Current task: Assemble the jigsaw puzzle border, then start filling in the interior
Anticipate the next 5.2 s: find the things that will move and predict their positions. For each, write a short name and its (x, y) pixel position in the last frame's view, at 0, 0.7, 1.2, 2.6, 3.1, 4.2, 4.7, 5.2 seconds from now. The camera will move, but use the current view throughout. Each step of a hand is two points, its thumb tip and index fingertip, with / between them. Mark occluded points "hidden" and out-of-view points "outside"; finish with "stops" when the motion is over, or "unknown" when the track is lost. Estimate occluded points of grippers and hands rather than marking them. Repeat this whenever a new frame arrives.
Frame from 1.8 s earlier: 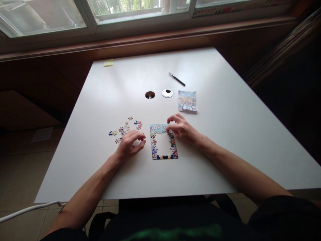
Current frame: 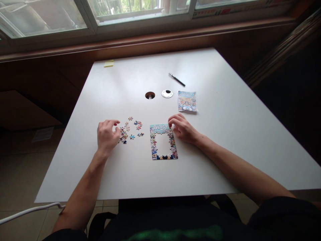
yellow jigsaw piece: (115, 133) (115, 133) (116, 132) (152, 145) (153, 145) (159, 135) stops
left hand: (117, 128)/(120, 123) (110, 132)/(113, 130) (116, 133)/(117, 131) (152, 150)/(148, 146) (152, 150)/(147, 144) (151, 148)/(145, 146) stops
right hand: (178, 128)/(171, 129) (177, 128)/(170, 129) (176, 127)/(171, 129) (155, 147)/(156, 144) (156, 145)/(155, 143) (161, 135)/(161, 134) (162, 137)/(159, 137) (161, 136)/(159, 137)

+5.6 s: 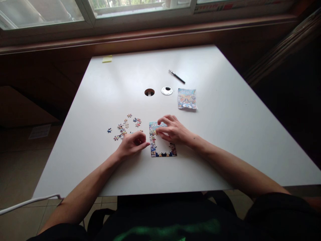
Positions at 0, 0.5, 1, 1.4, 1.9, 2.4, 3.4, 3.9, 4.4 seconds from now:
left hand: (149, 144)/(144, 143) (127, 128)/(124, 128) (128, 133)/(131, 130) (123, 129)/(126, 125) (118, 125)/(121, 123) (115, 126)/(120, 123) (135, 135)/(139, 129) (138, 136)/(139, 129) (114, 125)/(118, 125)
right hand: (159, 133)/(158, 133) (167, 121)/(167, 123) stops

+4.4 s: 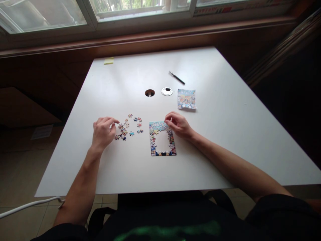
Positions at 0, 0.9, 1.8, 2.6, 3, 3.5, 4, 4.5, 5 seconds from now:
orange patterned jigsaw piece: (130, 116) (130, 116) (130, 116) (130, 116) (128, 119) (128, 121) (132, 127) stops
left hand: (115, 125)/(119, 124) (121, 128)/(120, 125) (125, 134)/(127, 126) (127, 127)/(126, 119) (127, 122)/(129, 120) (126, 122)/(127, 121) (128, 123)/(129, 124) (113, 127)/(115, 123) (109, 125)/(110, 126)

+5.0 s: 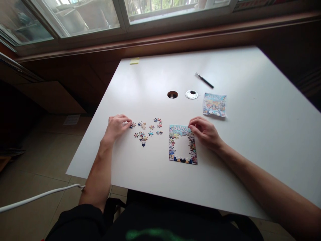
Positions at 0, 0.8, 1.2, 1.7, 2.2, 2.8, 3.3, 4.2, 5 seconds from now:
pink and red jigsaw piece: (160, 125) (160, 125) (160, 125) (160, 125) (160, 125) (158, 126) (156, 127) (173, 140) (183, 135)
left hand: (130, 122)/(131, 123) (129, 132)/(129, 128) (131, 132)/(129, 133) (143, 138)/(144, 136) (143, 133)/(143, 133) (160, 135)/(160, 129) (155, 128)/(158, 127) (170, 144)/(171, 142) (164, 141)/(163, 139)
right hand: (190, 126)/(190, 128) (190, 126)/(190, 128) (190, 126)/(190, 128) (190, 126)/(190, 128) (190, 126)/(190, 128) (190, 126)/(190, 128) (190, 126)/(189, 128) (178, 143)/(178, 140) (187, 135)/(187, 135)

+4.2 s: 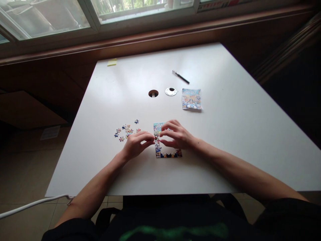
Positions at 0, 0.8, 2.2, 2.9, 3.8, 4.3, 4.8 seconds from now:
pink and red jigsaw piece: (156, 139) (166, 131) stops
left hand: (154, 143)/(155, 141) (148, 141)/(147, 139) (144, 140)/(145, 141) (132, 132)/(133, 133) (124, 127)/(128, 126) (127, 127)/(131, 127) (122, 125)/(127, 126)
right hand: (162, 140)/(162, 137) (170, 131)/(170, 131) (169, 133)/(168, 133) (176, 122)/(175, 124) (178, 119)/(177, 120) (182, 115)/(179, 119) (194, 110)/(197, 121)

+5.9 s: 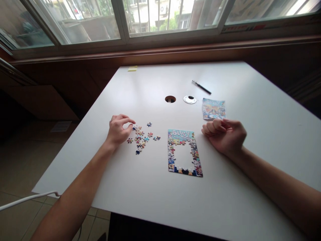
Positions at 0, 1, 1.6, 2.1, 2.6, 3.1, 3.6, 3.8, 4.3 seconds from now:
left hand: (129, 124)/(134, 123) (123, 123)/(130, 122) (125, 122)/(131, 122) (132, 127)/(134, 125) (131, 130)/(130, 132) (120, 126)/(123, 128) (125, 127)/(127, 129) (139, 131)/(142, 132) (149, 132)/(146, 132)

